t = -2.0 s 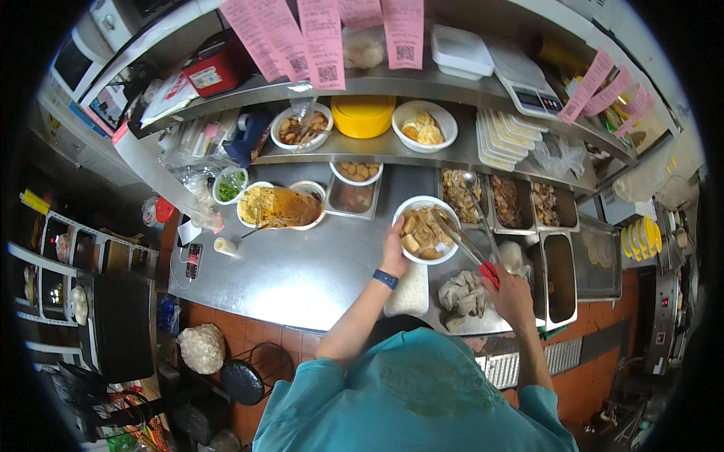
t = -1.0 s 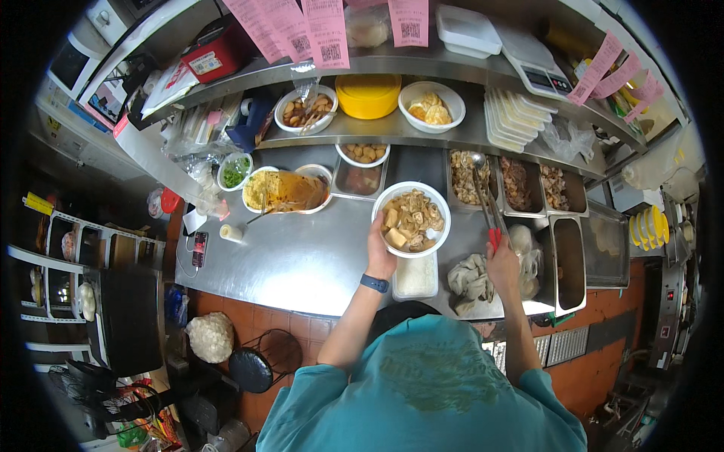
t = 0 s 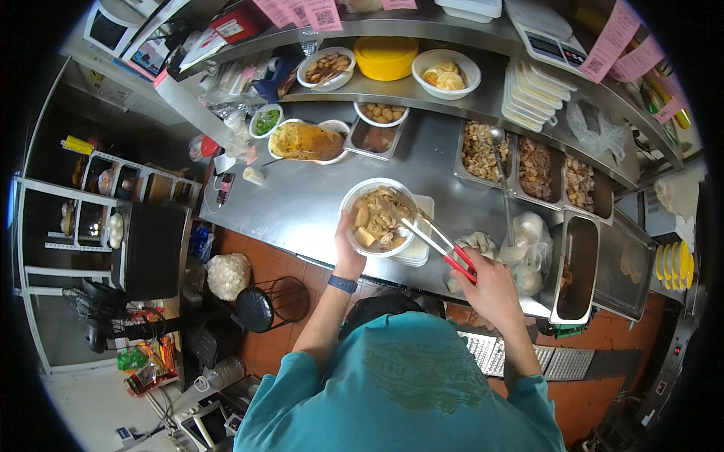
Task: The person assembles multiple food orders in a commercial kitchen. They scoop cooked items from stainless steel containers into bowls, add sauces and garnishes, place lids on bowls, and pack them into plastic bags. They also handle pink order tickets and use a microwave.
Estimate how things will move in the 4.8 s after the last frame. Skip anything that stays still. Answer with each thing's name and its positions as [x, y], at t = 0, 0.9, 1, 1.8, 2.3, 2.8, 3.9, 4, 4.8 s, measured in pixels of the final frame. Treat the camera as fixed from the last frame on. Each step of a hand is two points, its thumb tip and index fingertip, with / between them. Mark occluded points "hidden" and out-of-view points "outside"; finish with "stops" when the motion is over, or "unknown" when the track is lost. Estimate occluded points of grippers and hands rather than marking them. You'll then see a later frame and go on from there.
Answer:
white bowl of tofu and meat: [379, 217] [346, 209] [348, 206] [367, 192] [364, 192] [367, 192] [347, 205] [347, 206] [374, 266]
red-handled metal tongs: [441, 244] [383, 150] [380, 151] [391, 156] [392, 139] [405, 151] [481, 228] [500, 228] [550, 199]
left hand: [344, 209]/[361, 201] [320, 200]/[337, 197] [324, 196]/[340, 194] [344, 179]/[360, 181] [342, 181]/[354, 182] [344, 181]/[357, 183] [324, 193]/[342, 192] [324, 195]/[342, 195] [342, 257]/[363, 250]
right hand: [456, 269]/[464, 250] [399, 158]/[409, 157] [395, 157]/[405, 155] [400, 176]/[415, 178] [395, 141]/[409, 145] [412, 152]/[419, 168] [440, 256]/[454, 254] [482, 243]/[495, 247] [457, 323]/[459, 316]

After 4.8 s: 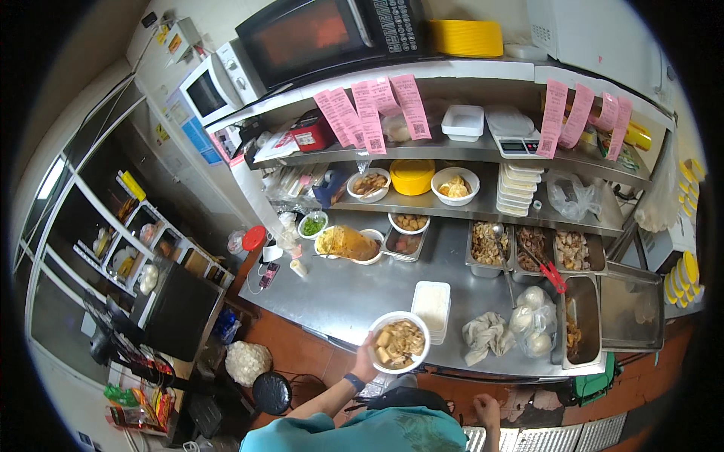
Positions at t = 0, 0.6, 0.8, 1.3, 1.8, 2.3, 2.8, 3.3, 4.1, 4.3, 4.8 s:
white bowl of tofu and meat: [398, 342] [485, 355] [498, 353] [500, 349] [493, 344] [492, 345] [492, 344] [489, 348] [485, 351] [496, 354] [506, 342]
red-handled metal tongs: [542, 263] [542, 263] [542, 263] [542, 263] [542, 263] [542, 263] [542, 263] [542, 263] [542, 263] [536, 261] [588, 259]
left hand: [372, 332]/[389, 330] [470, 333]/[479, 339] [454, 247]/[450, 237] [404, 118]/[406, 118] [394, 124]/[402, 123] [394, 110]/[402, 119] [388, 142]/[388, 142] [379, 141]/[378, 144] [469, 338]/[472, 339] [478, 341]/[481, 338] [483, 324]/[493, 327]
right hand: [476, 399]/[478, 394] [504, 376]/[504, 367] [510, 376]/[510, 369] [511, 371]/[510, 363] [506, 363]/[506, 357] [504, 364]/[505, 360] [502, 365]/[503, 358] [502, 370]/[503, 361] [535, 329]/[544, 315] [542, 284]/[549, 270] [592, 274]/[597, 284]

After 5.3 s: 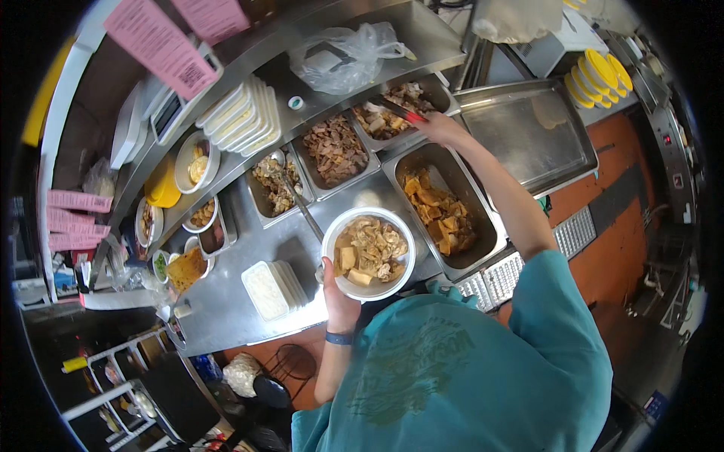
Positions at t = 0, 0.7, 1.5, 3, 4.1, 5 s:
white bowl of tofu and meat: [370, 249] [389, 189] [369, 214] [387, 220] [392, 230] [387, 234]
red-handled metal tongs: [400, 112] [430, 205] [399, 104] [429, 233] [422, 246] [444, 163]
right hand: [412, 120]/[423, 130] [476, 229]/[489, 211] [408, 109]/[430, 115] [478, 252]/[482, 225] [466, 269]/[475, 242] [478, 187]/[485, 172]

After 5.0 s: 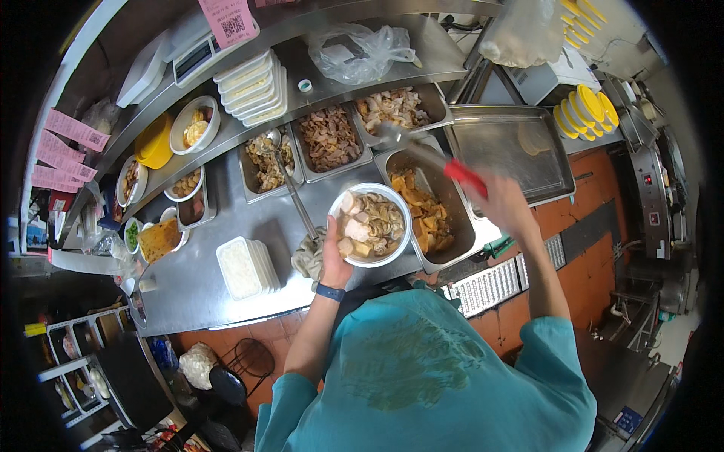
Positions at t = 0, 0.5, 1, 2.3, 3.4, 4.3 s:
white bowl of tofu and meat: [370, 225] [367, 213] [371, 246] [311, 347] [320, 384] [307, 269]
red-handled metal tongs: [436, 159] [408, 112] [438, 134] [354, 366] [330, 298] [295, 388]
left hand: [329, 216]/[351, 207] [325, 214]/[345, 203] [326, 244]/[347, 231] [289, 362]/[287, 347] [314, 409]/[310, 391] [336, 265]/[330, 278]
right hand: [465, 185]/[471, 174] [427, 122]/[439, 132] [466, 161]/[465, 167] [390, 375]/[392, 360] [375, 316]/[375, 315] [276, 378]/[266, 387]

